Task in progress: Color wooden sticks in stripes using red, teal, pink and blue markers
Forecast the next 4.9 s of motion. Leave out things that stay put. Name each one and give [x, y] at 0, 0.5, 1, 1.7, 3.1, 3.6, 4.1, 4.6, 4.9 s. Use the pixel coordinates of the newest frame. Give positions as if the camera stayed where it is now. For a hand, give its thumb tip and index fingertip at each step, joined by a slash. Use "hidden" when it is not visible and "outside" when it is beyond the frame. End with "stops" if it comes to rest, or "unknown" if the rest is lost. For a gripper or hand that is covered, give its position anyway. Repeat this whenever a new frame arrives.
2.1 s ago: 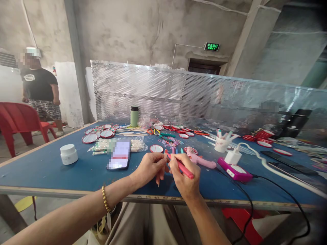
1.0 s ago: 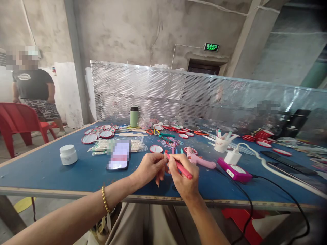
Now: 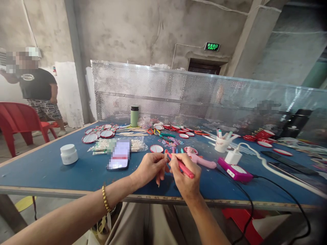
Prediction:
left hand: [173, 156]/[169, 169] [173, 156]/[169, 167] [173, 157]/[169, 167] [173, 157]/[169, 168] [167, 158]/[163, 164] [169, 162]/[165, 167] stops

